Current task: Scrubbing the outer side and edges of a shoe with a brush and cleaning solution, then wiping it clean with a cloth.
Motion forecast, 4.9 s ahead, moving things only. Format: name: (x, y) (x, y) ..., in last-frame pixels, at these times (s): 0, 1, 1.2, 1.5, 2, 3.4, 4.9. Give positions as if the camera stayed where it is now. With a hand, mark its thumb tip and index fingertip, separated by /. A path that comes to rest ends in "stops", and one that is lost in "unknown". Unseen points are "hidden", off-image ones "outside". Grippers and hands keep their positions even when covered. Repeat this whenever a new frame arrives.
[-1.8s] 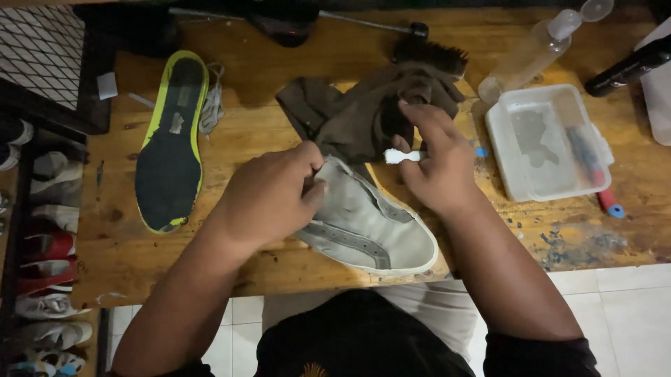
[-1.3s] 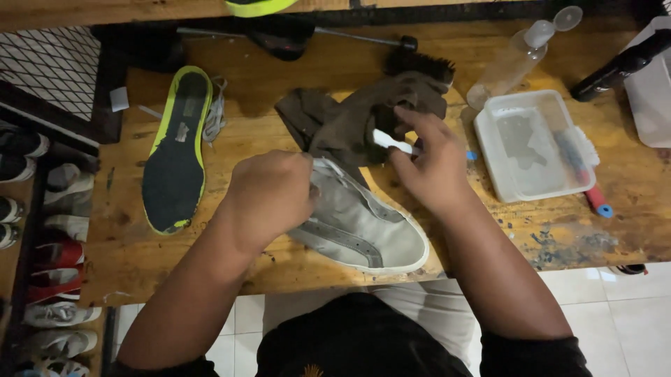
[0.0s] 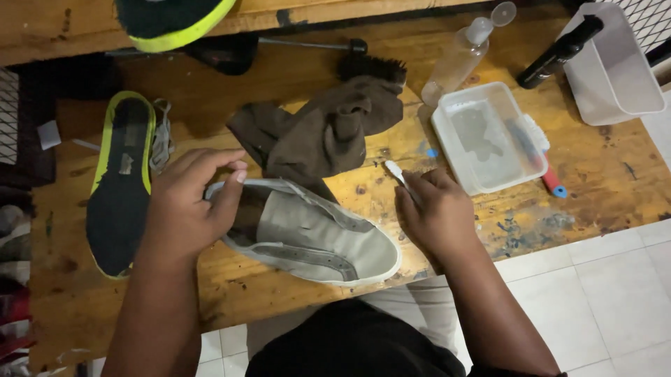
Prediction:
grey canvas sneaker: (306, 235) (289, 240) (286, 242) (286, 239) (291, 238) stops
white toothbrush: (405, 182) (409, 202) stops
clear flip-cap plastic bottle: (456, 64) (456, 64) (452, 64) (446, 73) (432, 97) (436, 114) (434, 117)
left hand: (239, 170)/(246, 155) (243, 188)/(250, 170) (240, 187)/(247, 170) (242, 187)/(247, 169) (244, 184)/(249, 167) (248, 185)/(254, 169) (250, 186)/(255, 171)
right hand: (400, 191)/(403, 175) (445, 77)/(501, 36) (438, 66)/(477, 42) (427, 89)/(447, 57) (422, 128)/(402, 106) (419, 137)/(394, 133) (419, 141)/(391, 136)

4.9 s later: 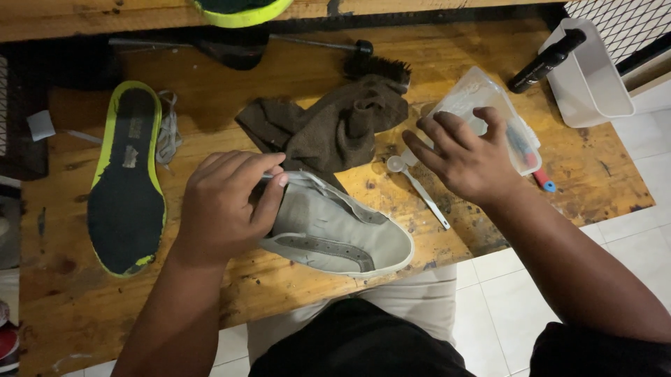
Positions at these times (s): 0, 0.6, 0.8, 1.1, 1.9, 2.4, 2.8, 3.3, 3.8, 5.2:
clear flip-cap plastic bottle: (448, 113) (447, 114) (448, 113) (447, 114) (446, 111) (449, 107) (442, 112) (443, 110) (449, 90) (450, 69)
left hand: (281, 175)/(284, 160) (280, 175)/(284, 161) (280, 174)/(284, 160) (280, 175)/(284, 161) (280, 175)/(284, 161) (281, 176)/(285, 161) (282, 176)/(286, 158) (282, 176)/(287, 157) (284, 176)/(289, 159) (294, 181)/(299, 178)
right hand: (435, 136)/(409, 130) (431, 137)/(408, 132) (433, 136)/(408, 132) (432, 138)/(409, 133) (429, 132)/(408, 129) (440, 128)/(411, 124) (433, 132)/(406, 136) (434, 131)/(409, 132) (442, 112)/(440, 72) (449, 81)/(473, 63)

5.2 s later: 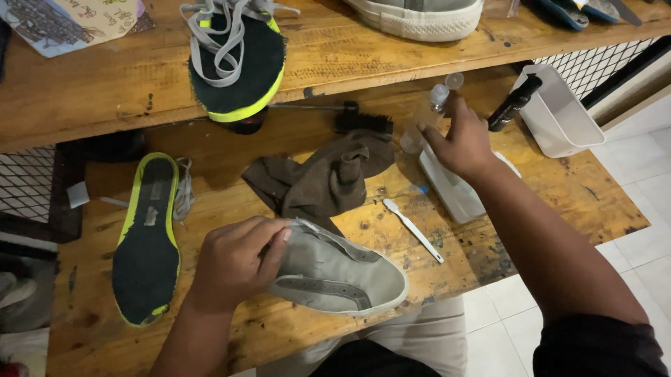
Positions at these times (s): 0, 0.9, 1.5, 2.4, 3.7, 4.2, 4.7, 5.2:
white toothbrush: (413, 229) (410, 221) (458, 202) (477, 173) (480, 167) (491, 172) (494, 167) (433, 212)
left hand: (287, 229)/(292, 226) (291, 226)/(292, 223) (289, 229)/(291, 223) (291, 228)/(296, 222) (290, 231)/(295, 223) (290, 233)/(283, 218) (305, 246)/(276, 267) (330, 248)/(326, 241)
right hand: (426, 129)/(444, 113) (410, 239)/(412, 225) (462, 208)/(459, 195) (486, 180)/(475, 172) (494, 176)/(482, 167) (508, 180)/(496, 173) (507, 186)/(496, 178) (446, 223)/(434, 206)

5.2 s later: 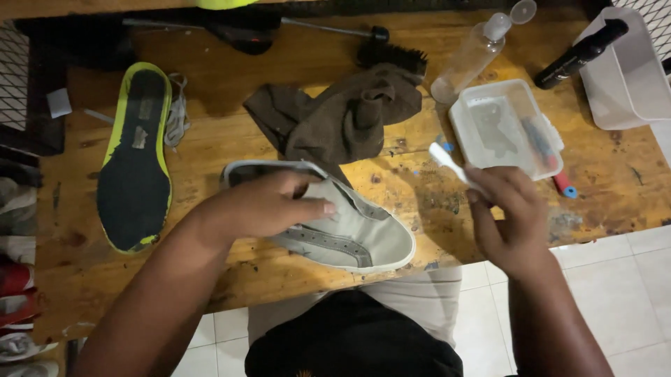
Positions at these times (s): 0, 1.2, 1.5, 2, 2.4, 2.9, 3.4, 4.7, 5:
grey canvas sneaker: (323, 218) (314, 189) (315, 193) (311, 186) (306, 180) (305, 179) (314, 184) (306, 177) (306, 180)
white toothbrush: (463, 176) (408, 212) (379, 212) (357, 219) (336, 215) (335, 202) (337, 221) (327, 220) (334, 195)
left hand: (339, 202)/(334, 192) (307, 198)/(330, 186) (315, 211)/(329, 197) (323, 226)/(317, 198) (317, 219)/(300, 182) (322, 219)/(311, 187) (326, 228)/(309, 197) (295, 191)/(319, 200) (297, 191)/(323, 195)
right hand: (475, 190)/(466, 169) (421, 233)/(421, 225) (389, 230)/(389, 223) (344, 239)/(347, 223) (325, 230)/(323, 218) (325, 221)/(322, 212) (325, 242)/(332, 240) (314, 232)/(315, 229) (313, 249)/(315, 235)

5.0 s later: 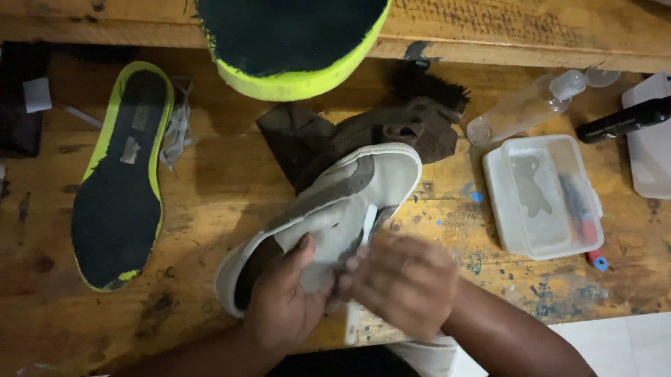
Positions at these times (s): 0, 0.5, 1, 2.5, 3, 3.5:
white toothbrush: (359, 267) (360, 283) (345, 300) (365, 278) (365, 273) (361, 270)
left hand: (309, 237)/(338, 244) (306, 239)/(326, 218) (310, 241)/(339, 248) (328, 261)/(327, 236) (303, 237)/(333, 235) (302, 236)/(335, 220)
right hand: (329, 338)/(332, 318) (351, 289)/(358, 279) (343, 307)/(347, 306) (362, 275)/(365, 267) (369, 252)/(371, 257) (356, 263)/(355, 264)

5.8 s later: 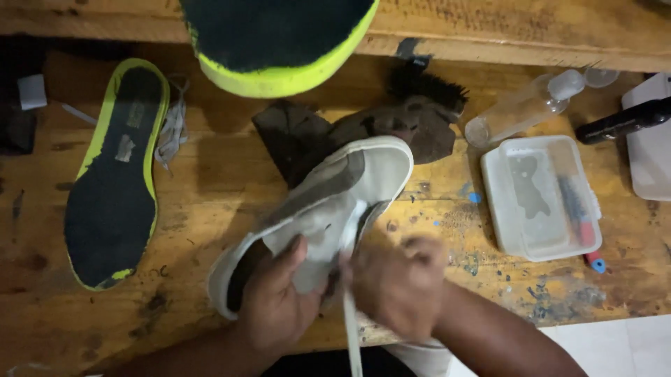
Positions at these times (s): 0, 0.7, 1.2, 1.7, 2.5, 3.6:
white toothbrush: (349, 298) (354, 289) (355, 288) (353, 284) (341, 307) (355, 284)
left hand: (299, 239)/(338, 230) (335, 273)/(323, 248) (323, 263)/(325, 242) (299, 237)/(336, 222) (302, 244)/(330, 237) (304, 244)/(335, 244)
right hand: (363, 284)/(357, 278) (356, 275)/(354, 278) (349, 279)/(351, 270) (356, 263)/(354, 268) (350, 287)/(346, 278) (352, 277)/(354, 286)

